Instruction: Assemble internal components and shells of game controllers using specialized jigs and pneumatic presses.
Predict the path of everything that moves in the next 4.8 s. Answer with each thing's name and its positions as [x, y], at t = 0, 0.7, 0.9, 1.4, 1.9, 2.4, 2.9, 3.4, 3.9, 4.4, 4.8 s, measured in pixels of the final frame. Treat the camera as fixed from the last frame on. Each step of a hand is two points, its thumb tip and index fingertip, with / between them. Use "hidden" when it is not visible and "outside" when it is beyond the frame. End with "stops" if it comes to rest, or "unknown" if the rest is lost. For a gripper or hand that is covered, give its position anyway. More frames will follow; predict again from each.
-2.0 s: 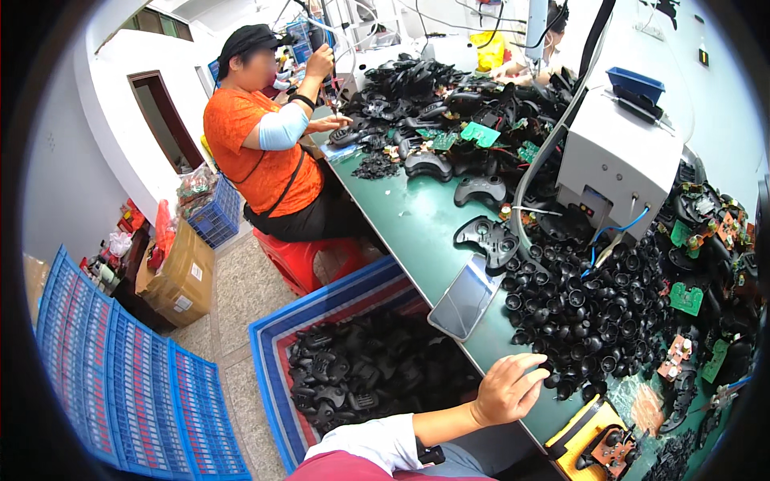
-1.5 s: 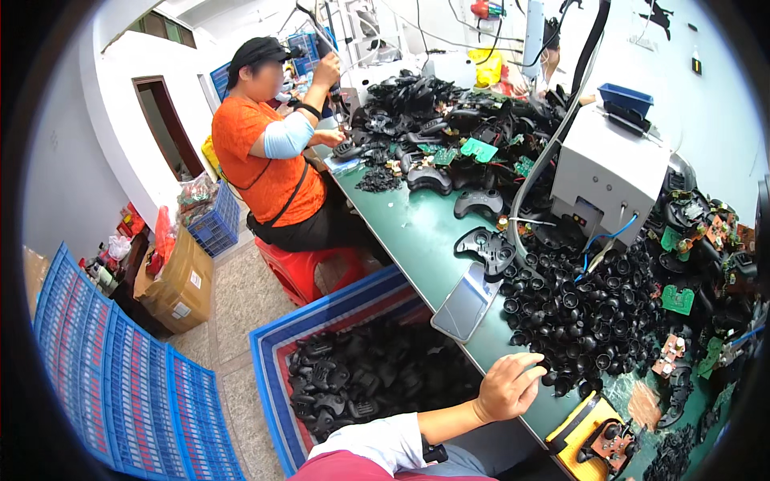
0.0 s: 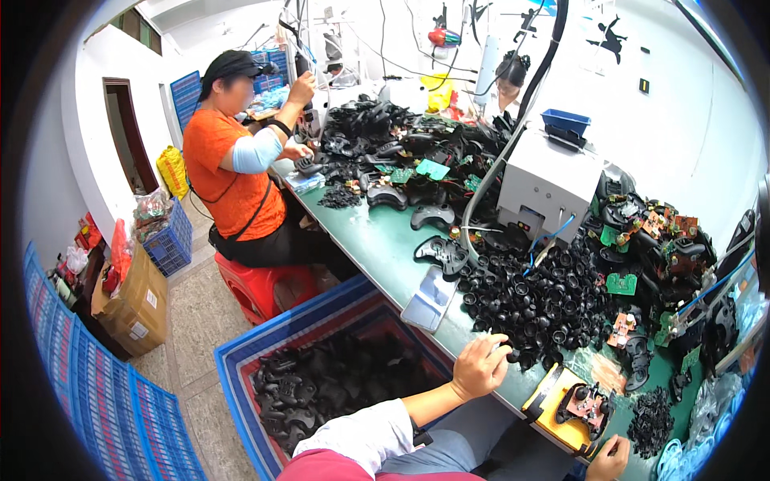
left hand: [504, 355]/[509, 347] [506, 359]/[512, 350] [507, 362]/[512, 353] [510, 365]/[515, 353] [513, 365]/[518, 352] [508, 363]/[513, 352] [505, 364]/[512, 353] [487, 356]/[498, 349] [462, 350]/[476, 350] [507, 385]/[523, 373] [548, 418]/[578, 394]
right hand: [618, 432]/[615, 435] [619, 435]/[616, 439] [618, 434]/[616, 437] [620, 433]/[621, 435] [624, 437]/[624, 435] [621, 439]/[622, 439] [621, 436]/[621, 438] [611, 438]/[608, 441] [597, 448]/[598, 450] [605, 442]/[611, 435] [588, 426]/[603, 403]

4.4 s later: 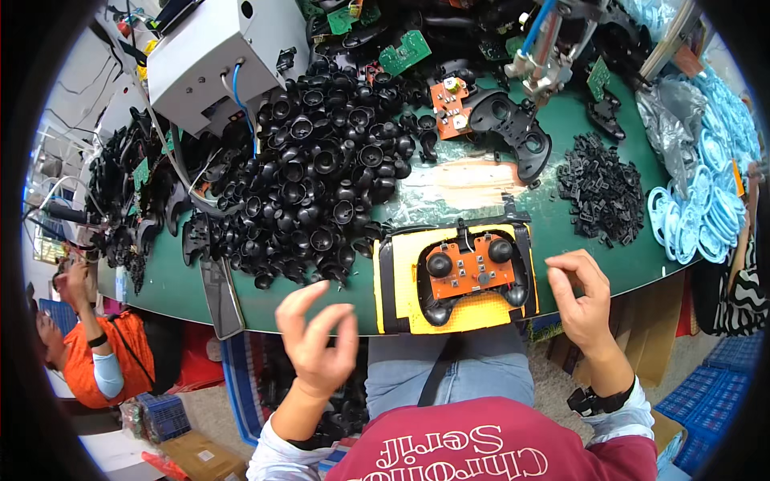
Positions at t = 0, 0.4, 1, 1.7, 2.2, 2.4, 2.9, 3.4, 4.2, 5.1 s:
black controller back shell with fitted circuit board: [472, 271] [462, 272] [469, 272] [475, 277] [475, 277] [475, 277] [462, 286] [466, 283] [475, 320] [451, 303]
black controller front shell: hidden hidden hidden hidden [613, 179] [475, 235] [463, 275] [466, 276] [476, 309] [451, 293]
left hand: [344, 316]/[340, 300] [431, 309]/[440, 262] [440, 303]/[449, 280] [368, 286]/[358, 255] [355, 283]/[348, 251] [429, 292]/[406, 196] [445, 314]/[416, 229] [449, 310]/[431, 248] [471, 330]/[465, 294] [448, 332]/[429, 267]
right hand: [547, 273]/[549, 261] [498, 279]/[492, 244] [495, 278]/[490, 251] [626, 85]/[624, 78] [670, 166]/[662, 130] [559, 236]/[540, 168] [494, 307]/[490, 252] [484, 313]/[481, 259] [483, 325]/[491, 291] [482, 307]/[465, 262]

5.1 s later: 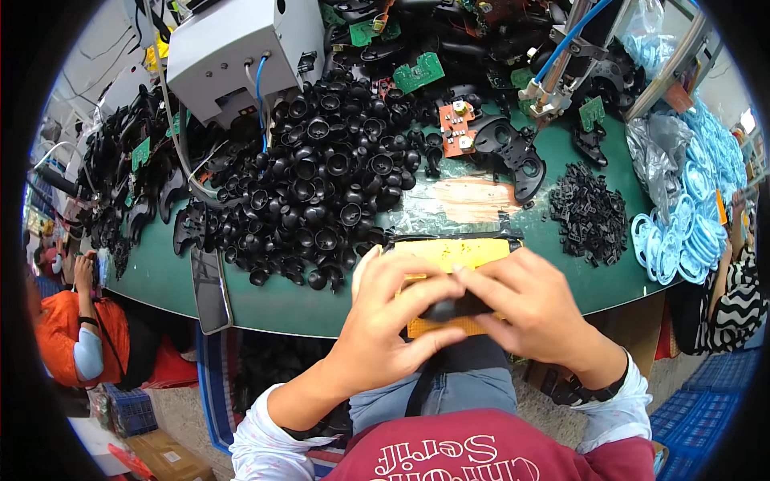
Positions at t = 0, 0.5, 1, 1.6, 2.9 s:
black controller back shell with fitted circuit board: [455, 305] [455, 287] [467, 280] [463, 288] [469, 287]
black controller front shell: [455, 297] [456, 274] hidden hidden hidden
hanging pneumatic screwdriver with blue hose: [577, 48] [577, 48] [577, 48] [625, 294] [625, 258]
left hand: [450, 335]/[439, 269] [439, 316]/[434, 279] [461, 336]/[495, 294] [457, 317]/[499, 291] [463, 316]/[499, 291]
right hand: [481, 313]/[470, 268] [484, 300]/[489, 267] [600, 165]/[607, 124] [750, 274]/[746, 268] unknown

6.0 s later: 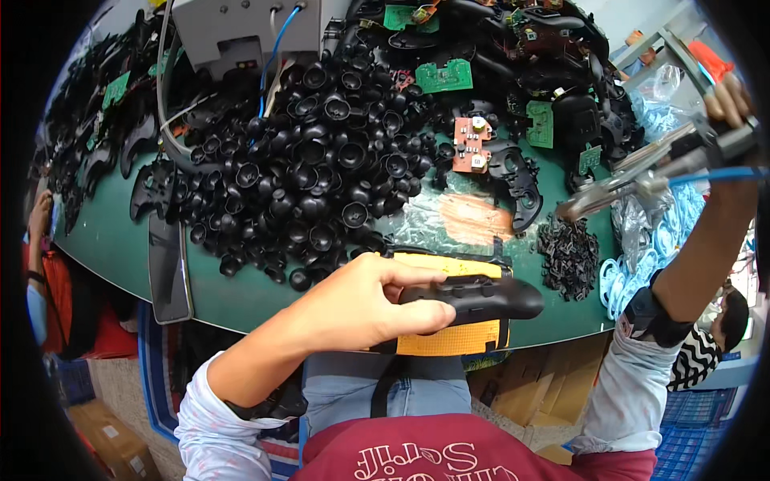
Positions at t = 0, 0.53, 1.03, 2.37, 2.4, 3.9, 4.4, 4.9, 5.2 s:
black controller back shell with fitted circuit board: [472, 301] [462, 314] [462, 308] hidden hidden hidden hidden hidden hidden
black controller front shell: [472, 310] [462, 301] [463, 296] hidden hidden hidden hidden hidden hidden
hanging pneumatic screwdriver with blue hose: [686, 156] [647, 69] stops
black controller back shell: [516, 180] [516, 180] [516, 180] [516, 180] [516, 180] [528, 101] [658, 180] [492, 355] [444, 346]
orange circuit board with joystick modules: [472, 144] [472, 144] [472, 144] [472, 144] [472, 144] [500, 135] [644, 211] [433, 284] [440, 292]
left hand: [442, 320]/[441, 282] [440, 295]/[436, 276] [448, 318]/[444, 283] [228, 436]/[253, 378] [235, 438]/[258, 380] [331, 400]/[351, 364] [366, 351]/[386, 331] [415, 270]/[425, 252] [434, 310]/[436, 259]

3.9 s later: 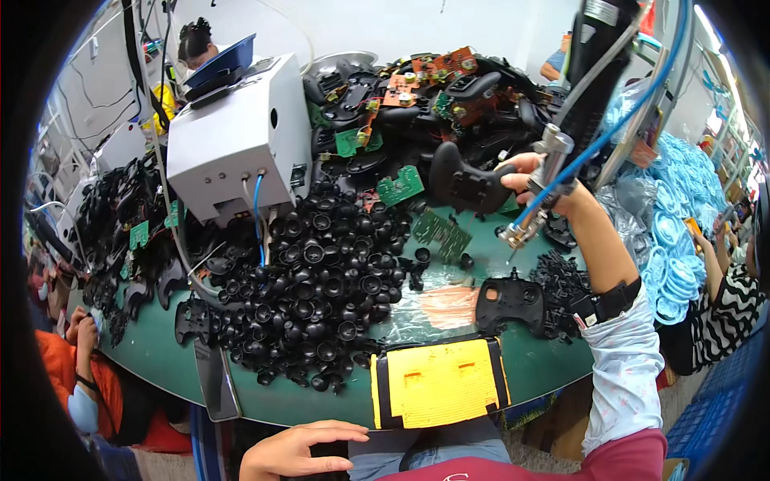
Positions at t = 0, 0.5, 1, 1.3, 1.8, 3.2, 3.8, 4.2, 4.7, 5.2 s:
black controller back shell: [472, 183] [609, 197] [472, 415] [435, 414] [442, 392] [453, 407] [451, 408] [442, 412] [432, 419] [441, 422]
orange circuit board with joystick modules: [442, 236] [587, 246] [422, 368] [426, 374] [453, 401] [416, 403] [416, 396] [418, 386] [428, 376] [435, 370]
left hand: [353, 466]/[368, 439] [371, 426]/[389, 410] [401, 362]/[413, 345] [419, 389]/[417, 350] [451, 416]/[457, 383] [411, 415]/[409, 386] [416, 406]/[410, 381] [430, 399]/[422, 365] [439, 387]/[426, 357] [444, 381]/[428, 355]
right hand: [504, 179]/[499, 172] [649, 197]/[639, 190] [530, 405]/[513, 403] [491, 398]/[482, 380] [476, 390]/[467, 377] [472, 313]/[469, 302] [484, 354]/[484, 345] [474, 379]/[471, 372] [461, 384]/[459, 378] [461, 381]/[471, 373]

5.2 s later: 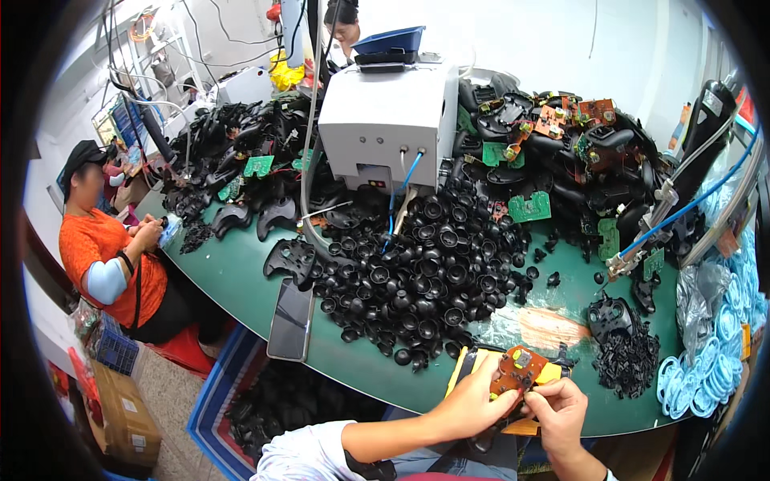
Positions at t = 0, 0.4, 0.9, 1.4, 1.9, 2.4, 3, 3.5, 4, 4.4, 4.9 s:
black controller back shell: [496, 427] [497, 422] [505, 412] [507, 419] [507, 413] [507, 416] [513, 414] [517, 400] [516, 400] [508, 408] [508, 408]
orange circuit board with joystick modules: [515, 375] [523, 382] [519, 375] [511, 386] [523, 372] [537, 370] [528, 392] [520, 394] [519, 396] [517, 396] [525, 369]
left hand: [517, 389]/[511, 362] [524, 408]/[530, 363] [515, 401]/[522, 363] [525, 392]/[525, 372] [476, 427]/[490, 359] [475, 454]/[481, 421] [478, 444]/[481, 414] [485, 433]/[497, 408] [478, 436]/[498, 407] [498, 419]/[508, 370] [486, 435]/[487, 349]
right hand: [528, 395]/[539, 391] [517, 417]/[533, 355] [530, 393]/[536, 347] [529, 390]/[529, 356] [545, 367]/[548, 347] [558, 374]/[566, 356] [548, 395]/[559, 373] [541, 396]/[551, 377] [538, 399]/[551, 380] [538, 400]/[552, 377] [546, 370]/[558, 349]

